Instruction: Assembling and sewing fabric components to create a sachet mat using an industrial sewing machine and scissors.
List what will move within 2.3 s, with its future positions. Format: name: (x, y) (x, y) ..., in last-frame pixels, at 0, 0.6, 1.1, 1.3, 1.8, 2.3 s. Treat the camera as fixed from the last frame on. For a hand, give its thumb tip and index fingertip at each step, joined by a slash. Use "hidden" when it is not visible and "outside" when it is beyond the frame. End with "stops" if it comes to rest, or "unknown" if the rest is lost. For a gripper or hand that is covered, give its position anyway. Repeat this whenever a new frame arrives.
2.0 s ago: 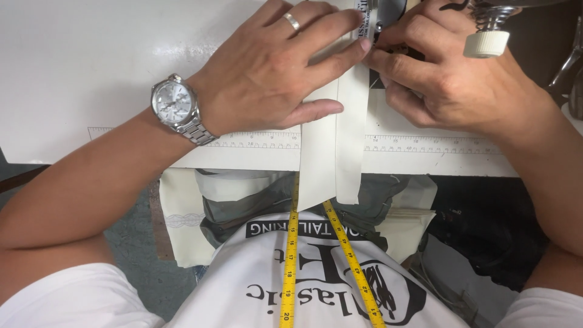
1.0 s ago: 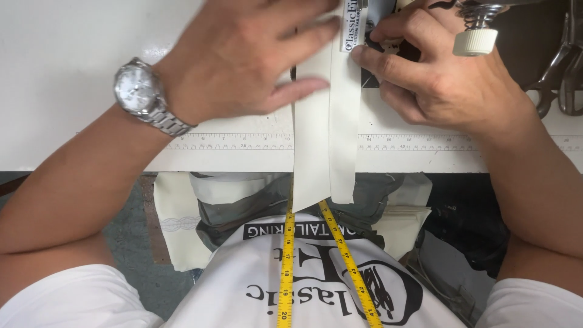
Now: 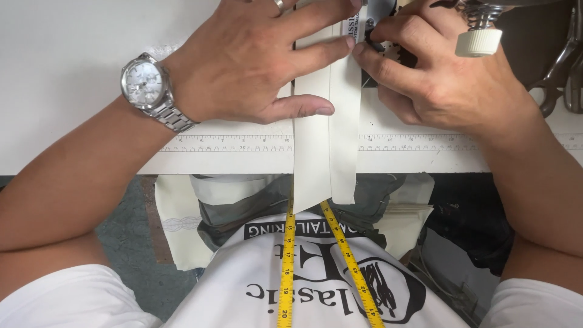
cream fabric strip with label: (327, 73) (330, 69) (331, 65) (330, 65) (332, 58) (332, 60)
left hand: (335, 107)/(344, 39) (312, 127)/(349, 41) (310, 128)/(353, 37) (308, 126)/(352, 33) (318, 124)/(347, 18) (321, 129)/(349, 22)
right hand: (381, 63)/(359, 46) (386, 68)/(363, 48) (390, 66)/(364, 44) (388, 60)/(364, 41) (390, 54)/(363, 27) (389, 42)/(364, 27)

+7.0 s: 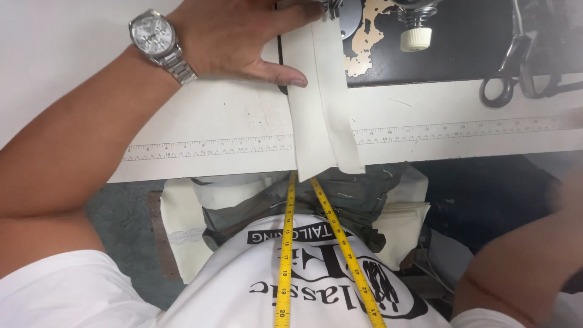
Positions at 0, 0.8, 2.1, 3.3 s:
cream fabric strip with label: (319, 64) (335, 43) (312, 42) (315, 48)
left hand: (302, 82)/(317, 9) (370, 112)/(309, 35) (300, 95)/(294, 35) (324, 91)/(321, 23)

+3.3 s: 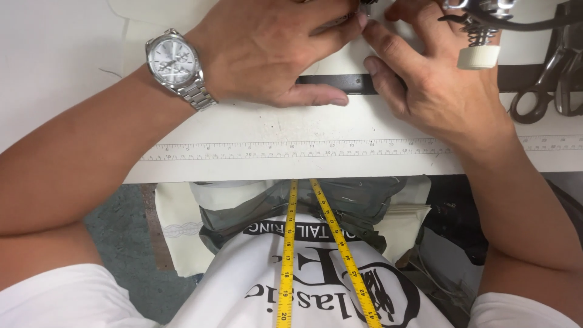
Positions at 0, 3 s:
cream fabric strip with label: (342, 50) (334, 79)
left hand: (348, 99)/(351, 22) (313, 153)/(319, 76)

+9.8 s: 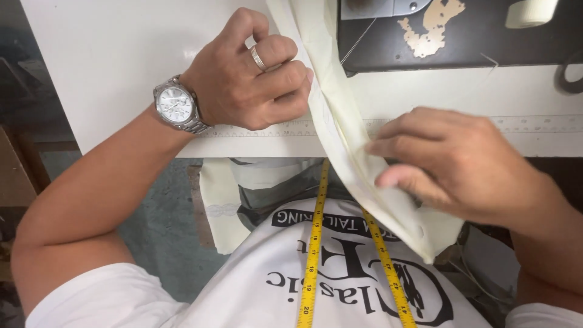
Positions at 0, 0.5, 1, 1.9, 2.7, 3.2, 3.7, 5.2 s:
cream fabric strip with label: (332, 100) (331, 103) (325, 96) (351, 94) (343, 95) (328, 83) (345, 99) (338, 100)
left hand: (303, 60)/(288, 88) (313, 69)/(298, 85) (305, 124)/(293, 89) (319, 139)/(322, 83) (298, 59)/(284, 58) (316, 76)/(292, 44) (297, 53)/(306, 69) (313, 109)/(310, 96)
right hand: (378, 188)/(371, 155) (350, 82)/(340, 75) (343, 92)/(335, 95) (372, 92)/(362, 104) (347, 44)/(346, 44) (353, 82)/(349, 89) (366, 73)/(358, 68) (354, 92)/(369, 98)

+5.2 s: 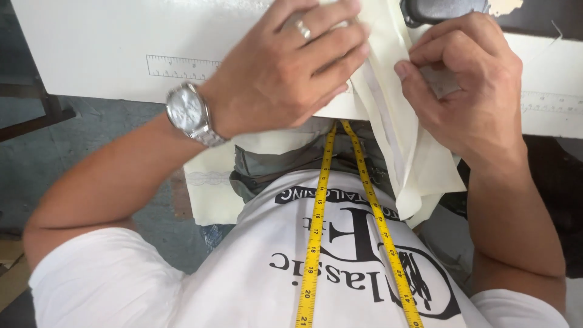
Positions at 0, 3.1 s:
cream fabric strip with label: (387, 64) outside
left hand: (362, 70)/(360, 55) outside
right hand: (400, 59)/(420, 64) outside

